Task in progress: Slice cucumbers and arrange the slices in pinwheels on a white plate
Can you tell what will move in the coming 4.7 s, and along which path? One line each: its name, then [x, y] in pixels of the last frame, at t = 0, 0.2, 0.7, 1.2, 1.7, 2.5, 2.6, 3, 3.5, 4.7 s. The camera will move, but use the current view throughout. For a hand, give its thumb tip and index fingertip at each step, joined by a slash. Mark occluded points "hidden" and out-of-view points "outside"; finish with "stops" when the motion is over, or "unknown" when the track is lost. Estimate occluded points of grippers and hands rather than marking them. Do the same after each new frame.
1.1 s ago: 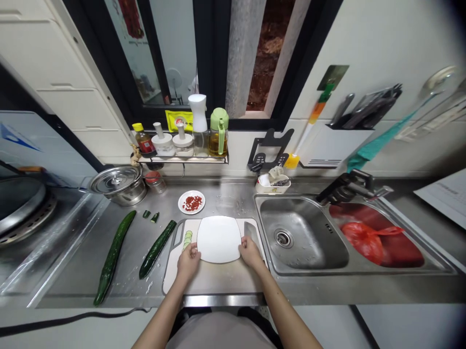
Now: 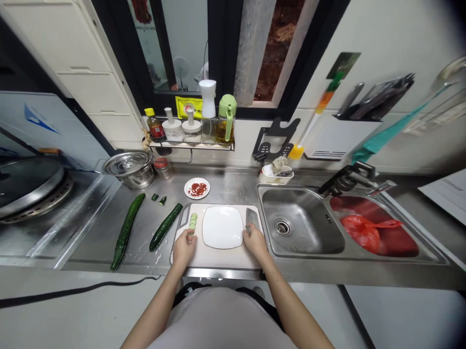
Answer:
thin cucumber slice: hidden [189, 240] [189, 240] [187, 237] [185, 240] [213, 224] [212, 224] [214, 228] [214, 225] [220, 225]
left hand: [194, 237]/[193, 231] [188, 237]/[184, 234] [188, 239]/[187, 239] [183, 233]/[184, 230] [183, 234]/[186, 229] [207, 217]/[210, 231] [210, 217]/[213, 231] [215, 223]/[212, 226] [216, 224]/[212, 224] [220, 223]/[217, 215]
right hand: [246, 231]/[246, 226] [248, 231]/[247, 227] [247, 234]/[245, 231] [237, 228]/[234, 227] [228, 229]/[225, 230] [217, 223]/[216, 225] [217, 223]/[216, 226] [219, 227]/[217, 229] [217, 227]/[218, 232] [220, 224]/[221, 230]

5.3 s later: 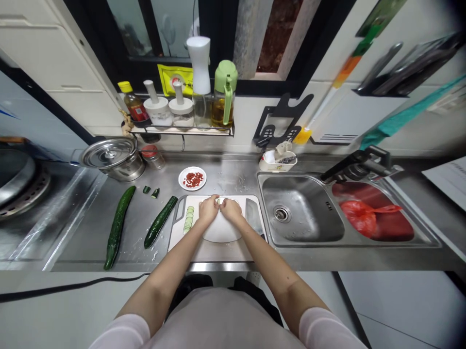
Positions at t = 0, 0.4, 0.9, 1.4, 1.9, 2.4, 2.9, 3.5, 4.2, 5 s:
left hand: [217, 204]/[220, 197] [218, 204]/[221, 200] [219, 203]/[220, 200] [218, 202]/[220, 200] [218, 203]/[219, 200] [218, 203]/[219, 200] [218, 203]/[219, 200] [209, 204]/[210, 201] [184, 236]/[179, 233] [187, 233]/[184, 233]
right hand: [222, 204]/[222, 206] [224, 205]/[224, 203] [224, 204]/[225, 204] [223, 208]/[222, 208] [222, 208]/[222, 208] [222, 208]/[221, 207] [224, 206]/[223, 203] [228, 211]/[227, 207] [248, 227]/[246, 223] [240, 231]/[237, 227]

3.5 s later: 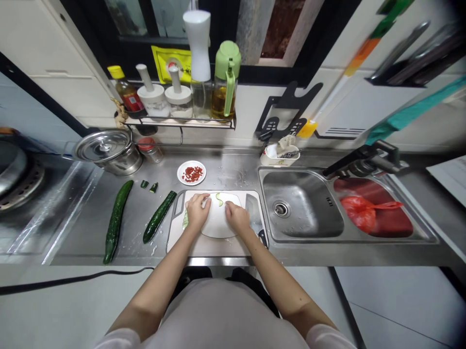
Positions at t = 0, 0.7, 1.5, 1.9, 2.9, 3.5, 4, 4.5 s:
thin cucumber slice: [185, 225] [185, 225] [186, 226] [201, 221] [210, 224] stops
left hand: [209, 200]/[209, 196] [183, 231]/[179, 228] [187, 228]/[183, 229] [199, 226]/[194, 221] [207, 227]/[207, 223] [212, 229]/[206, 214] [212, 229]/[205, 214] [213, 227]/[210, 218]
right hand: [228, 207]/[227, 203] [248, 224]/[246, 219] [240, 227]/[237, 223] [211, 223]/[209, 218] [213, 223]/[213, 225] [215, 227]/[215, 231] [213, 230]/[214, 231] [213, 226]/[216, 227]

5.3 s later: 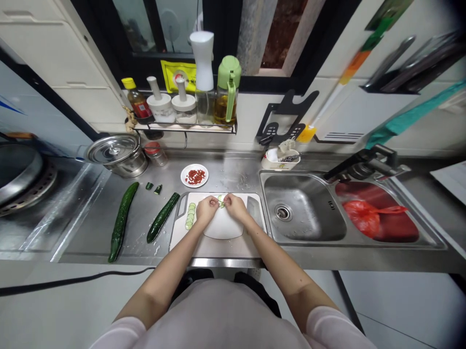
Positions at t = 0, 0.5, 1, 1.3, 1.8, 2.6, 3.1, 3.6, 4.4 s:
left hand: [217, 204]/[218, 202] [216, 200]/[218, 200] [216, 200]/[218, 200] [216, 200]/[217, 200] [219, 199]/[217, 200] [219, 199]/[218, 200] [216, 199]/[215, 199] [196, 226]/[195, 225] [184, 233]/[184, 231]
right hand: [227, 202]/[224, 201] [225, 198]/[223, 198] [225, 199]/[223, 197] [225, 199]/[225, 197] [228, 200]/[231, 199] [231, 199]/[232, 201] [243, 205]/[241, 209] [245, 216]/[243, 219] [248, 225]/[246, 227]

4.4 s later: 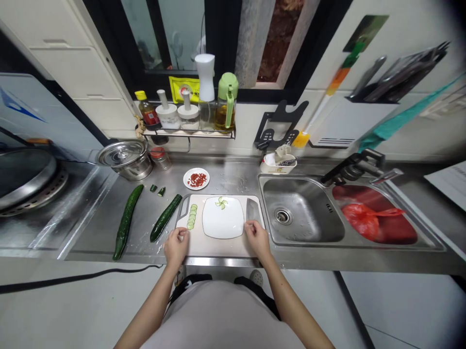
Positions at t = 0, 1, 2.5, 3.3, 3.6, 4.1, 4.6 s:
thin cucumber slice: [190, 226] [199, 220] [217, 219] [220, 218] [220, 218] [222, 218] [233, 220]
left hand: [186, 232]/[186, 231] [199, 219]/[196, 218] [217, 213]/[218, 220] [220, 218]/[216, 213] [220, 217]/[216, 210] [221, 216]/[218, 210] [234, 221]/[232, 217]
right hand: [247, 224]/[246, 226] [237, 222]/[235, 223] [222, 217]/[220, 220] [222, 219]/[222, 221] [223, 218]/[223, 221] [224, 218]/[224, 221] [238, 222]/[238, 225]

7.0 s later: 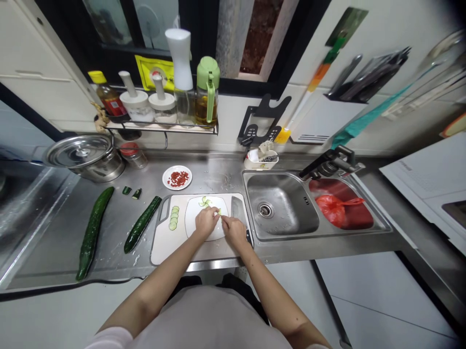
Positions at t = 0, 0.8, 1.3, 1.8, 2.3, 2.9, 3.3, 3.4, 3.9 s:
left hand: [218, 214]/[219, 212] [219, 214]/[218, 212] [219, 214]/[218, 212] [218, 214]/[218, 212] [219, 214]/[219, 212] [175, 233]/[175, 231] [163, 233]/[162, 230] [164, 232]/[163, 229] [172, 227]/[167, 225]
right hand: [224, 221]/[221, 218] [224, 221]/[220, 217] [226, 222]/[222, 218] [223, 222]/[220, 217] [226, 220]/[223, 215] [244, 218]/[241, 216] [245, 224]/[242, 221] [243, 225]/[241, 222] [240, 228]/[238, 225]

